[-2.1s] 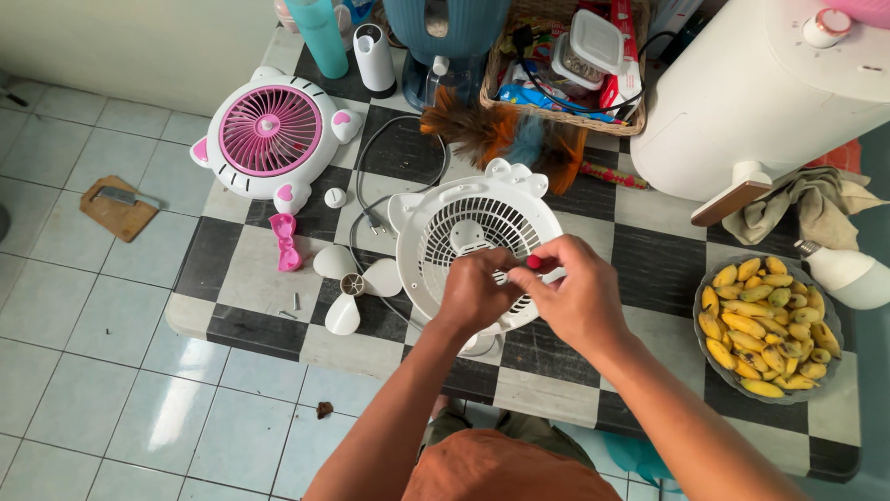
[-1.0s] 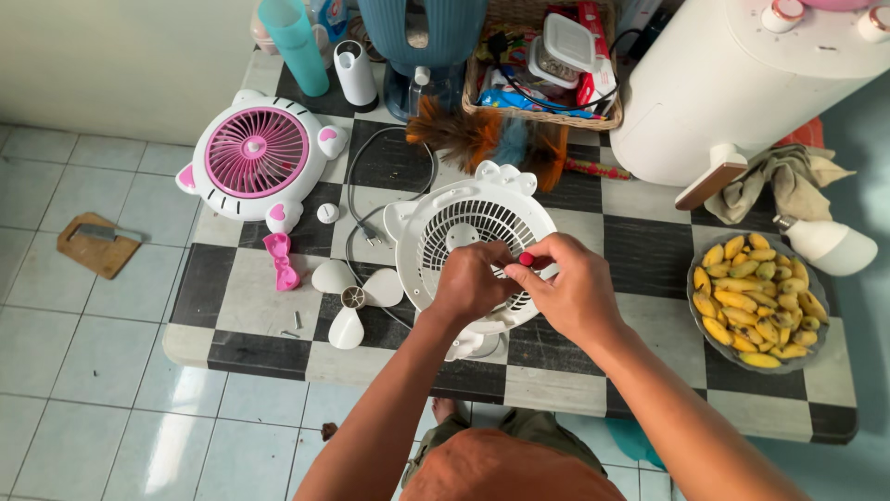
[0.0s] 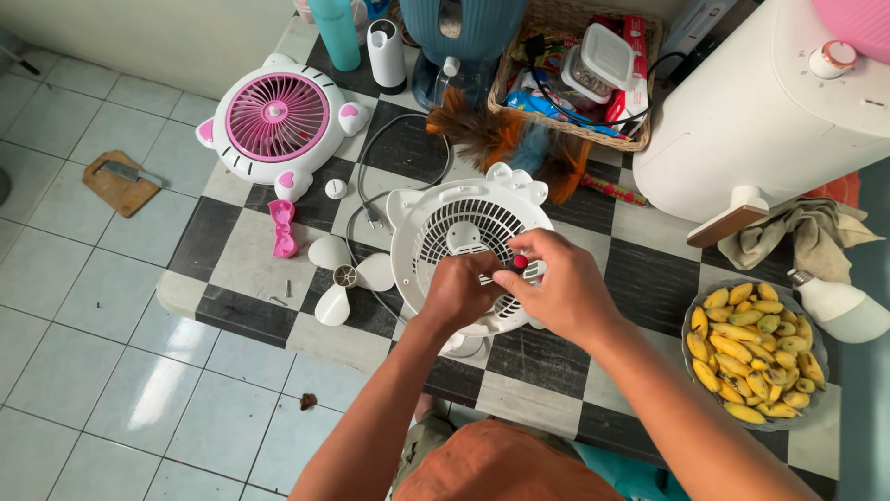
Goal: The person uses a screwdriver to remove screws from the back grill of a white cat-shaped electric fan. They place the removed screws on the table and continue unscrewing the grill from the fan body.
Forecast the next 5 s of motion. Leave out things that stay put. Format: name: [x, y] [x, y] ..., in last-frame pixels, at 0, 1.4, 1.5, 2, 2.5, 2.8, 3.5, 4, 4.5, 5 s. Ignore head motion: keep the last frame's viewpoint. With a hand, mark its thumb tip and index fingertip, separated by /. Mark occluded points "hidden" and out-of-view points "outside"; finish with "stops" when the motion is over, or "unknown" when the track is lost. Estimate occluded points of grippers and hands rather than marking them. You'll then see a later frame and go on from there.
red and black screwdriver: [517, 263] [516, 261] [516, 257] [490, 229] [489, 225] [535, 226] [566, 264] [568, 266] [549, 257] [514, 277]
small metal screw: hidden hidden hidden [451, 276] [319, 312] [349, 292] [372, 180] [389, 174] [406, 168] [406, 168]
left hand: [509, 287]/[502, 274] [455, 273]/[465, 252] [458, 281]/[470, 257] [444, 290]/[443, 277] [318, 302]/[317, 287] [355, 275]/[347, 259] [376, 179]/[366, 150] [371, 179]/[361, 149] [369, 269]/[351, 251] [460, 358]/[461, 347]
right hand: [500, 278]/[514, 246] [528, 270]/[513, 243] [528, 264]/[511, 235] [509, 231]/[497, 203] [511, 223]/[504, 197] [554, 217]/[555, 198] [590, 254]/[589, 240] [594, 258]/[594, 246] [559, 267]/[565, 242] [518, 285]/[526, 259]

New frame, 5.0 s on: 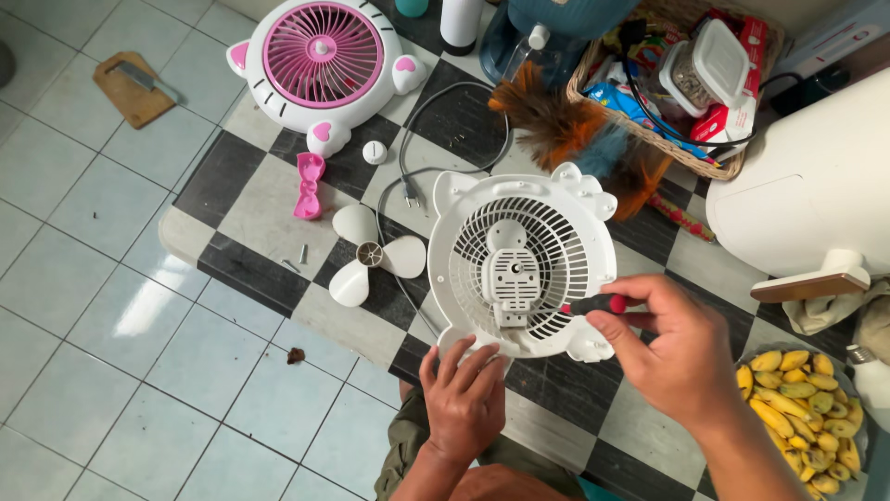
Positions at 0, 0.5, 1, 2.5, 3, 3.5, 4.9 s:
red and black screwdriver: [590, 305] [578, 315] [547, 327] [531, 315] [531, 317] [530, 320] [518, 331]
left hand: [495, 371]/[501, 361] [494, 367]/[499, 360] [492, 368]/[496, 358] [509, 325]/[517, 314] [514, 322]/[517, 315] [514, 318]/[513, 316] [518, 341]/[515, 314]
right hand: [593, 316]/[609, 288] [579, 326]/[594, 299] [550, 343]/[544, 311] [516, 329]/[545, 314] [524, 332]/[530, 305] [518, 330]/[530, 310] [512, 344]/[516, 322]

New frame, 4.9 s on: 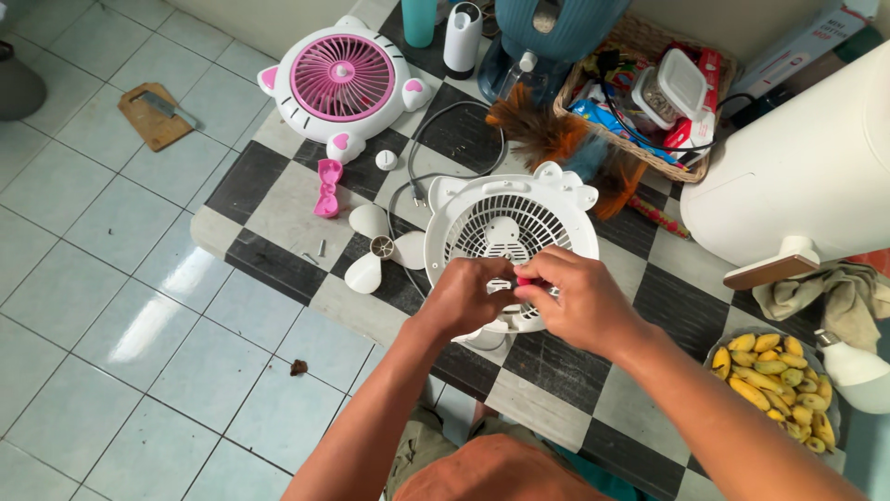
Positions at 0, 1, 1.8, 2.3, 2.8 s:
red and black screwdriver: [521, 281] [521, 280] [558, 286] [547, 290] [536, 299]
left hand: [521, 301]/[517, 278] [520, 300]/[525, 280] [477, 291]/[479, 281] [479, 291]/[477, 293] [471, 290]/[470, 291]
right hand: [517, 293]/[520, 274] [517, 290]/[525, 276] [551, 299]/[572, 298] [546, 277]/[563, 291] [539, 307]/[546, 295]

